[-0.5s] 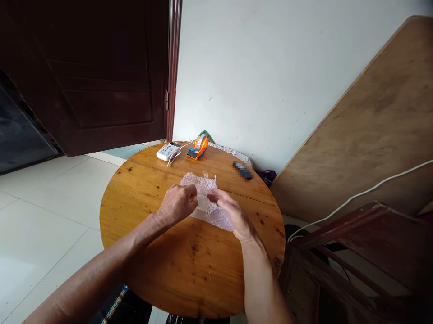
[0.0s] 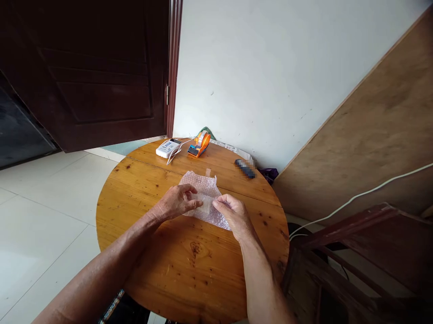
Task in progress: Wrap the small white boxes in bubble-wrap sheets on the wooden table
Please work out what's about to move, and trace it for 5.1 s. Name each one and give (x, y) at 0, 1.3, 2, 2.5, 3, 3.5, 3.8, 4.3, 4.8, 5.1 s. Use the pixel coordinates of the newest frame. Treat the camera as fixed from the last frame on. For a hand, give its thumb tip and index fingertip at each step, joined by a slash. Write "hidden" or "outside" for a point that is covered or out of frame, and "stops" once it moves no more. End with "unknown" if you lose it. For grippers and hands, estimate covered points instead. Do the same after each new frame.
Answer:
small white box: (204, 206) (203, 211) (203, 212) (202, 212) (200, 211) hidden hidden hidden (211, 216) (210, 217)
pink bubble-wrap sheet: (204, 200) (205, 203) (201, 199) (202, 198) (202, 196) (213, 196) (214, 197) (214, 205) (215, 207) (212, 206)
left hand: (200, 202)/(196, 197) (197, 205)/(199, 201) (188, 201)/(189, 193) (182, 202)/(178, 191) (177, 206)/(179, 201) (198, 214)/(201, 212) (194, 215)/(195, 218) (200, 214)/(205, 213) (202, 216)/(206, 215) (202, 218)/(204, 219)
right hand: (213, 201)/(215, 205) (215, 206)/(212, 201) (199, 215)/(200, 209) (198, 215)/(195, 206) (198, 214)/(193, 204) (199, 213)/(199, 202) (202, 218)/(202, 202) (216, 212)/(210, 195) (230, 219)/(236, 210) (219, 214)/(229, 200)

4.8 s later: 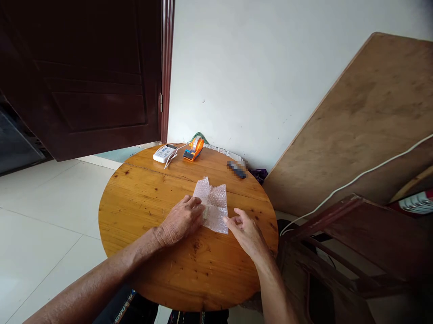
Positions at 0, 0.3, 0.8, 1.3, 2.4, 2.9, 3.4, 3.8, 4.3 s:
pink bubble-wrap sheet: (212, 206) (208, 205) (206, 203) (201, 200) (201, 202) (202, 201) (202, 199) (203, 198) (204, 206)
left hand: (200, 214)/(204, 213) (200, 217)/(202, 217) (201, 217)/(205, 213) (199, 218)/(205, 199) (197, 216)/(202, 199) (200, 216)/(205, 207) (200, 216)/(207, 205) (200, 215)/(206, 206) (199, 214)/(197, 196)
right hand: (225, 215)/(230, 208) (215, 212)/(224, 199) (209, 205)/(211, 195) (210, 211)/(206, 200) (210, 205)/(205, 195) (213, 199)/(208, 192) (201, 195)/(204, 197) (202, 196)/(201, 195) (205, 204)/(201, 204)

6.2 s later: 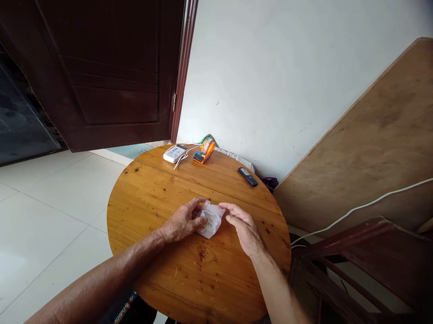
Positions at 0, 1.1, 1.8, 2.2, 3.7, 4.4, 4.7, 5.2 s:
left hand: (208, 220)/(208, 203) (207, 218)/(203, 213) (205, 223)/(208, 218) (205, 223)/(207, 219) (207, 219)/(202, 195) (202, 208)/(201, 195) (200, 224)/(206, 209) (198, 222)/(205, 211)
right hand: (225, 216)/(219, 205) (217, 217)/(212, 215) unknown

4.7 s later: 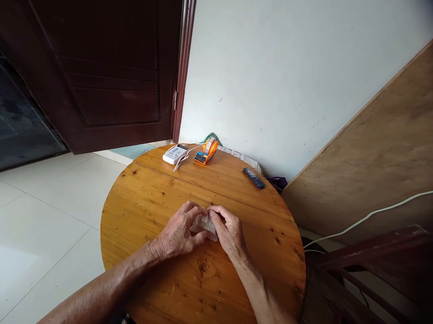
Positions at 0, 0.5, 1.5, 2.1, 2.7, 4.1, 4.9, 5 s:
right hand: (211, 210)/(206, 213) (213, 212)/(207, 213) (213, 221)/(208, 225) (216, 217)/(209, 219) (220, 216)/(214, 207) (223, 214)/(216, 207) (220, 221)/(213, 215) (219, 225)/(212, 217)

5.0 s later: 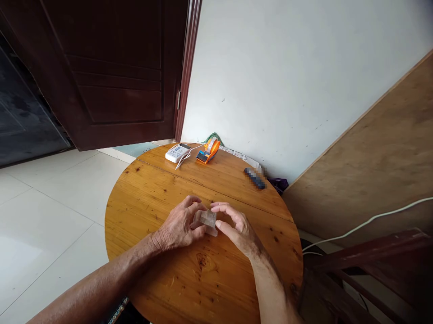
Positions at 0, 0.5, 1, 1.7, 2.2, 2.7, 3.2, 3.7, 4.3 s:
small white box: hidden hidden hidden (205, 228) (212, 229) (212, 229) (212, 229) (209, 221) (206, 218)
pink bubble-wrap sheet: (208, 221) (207, 220) (206, 221) (214, 220) (212, 226) (210, 222) (208, 216) (212, 212) (208, 206)
left hand: (203, 227)/(208, 212) (200, 220)/(202, 207) (208, 227)/(203, 198) (213, 238)/(210, 196) (204, 221)/(210, 210) (201, 217)/(207, 200) (201, 215)/(205, 196) (209, 219)/(202, 209) (182, 202)/(184, 196)
right hand: (219, 222)/(213, 214) (215, 220)/(210, 215) (216, 208)/(213, 212) (223, 179)/(222, 181) (234, 183)/(234, 195) (225, 206)/(228, 217) (213, 205)/(219, 209) (225, 204)/(228, 213) (232, 206)/(233, 214)

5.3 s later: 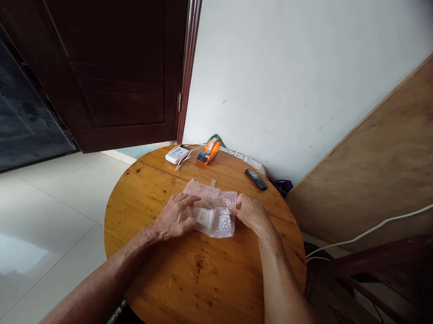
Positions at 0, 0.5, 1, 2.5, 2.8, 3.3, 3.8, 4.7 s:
small white box: (205, 218) (205, 218) (205, 218) (203, 218) (229, 215) (266, 231) stops
pink bubble-wrap sheet: (210, 209) (210, 215) (202, 232) (194, 231) stops
left hand: (192, 220)/(203, 201) (182, 240)/(191, 246) unknown
right hand: (233, 209)/(237, 204) (232, 210)/(237, 206) (231, 210)/(236, 206) (204, 226)/(197, 208) (232, 219)/(224, 203) (260, 224)/(256, 208) (224, 211)/(215, 203) (219, 213)/(216, 200)

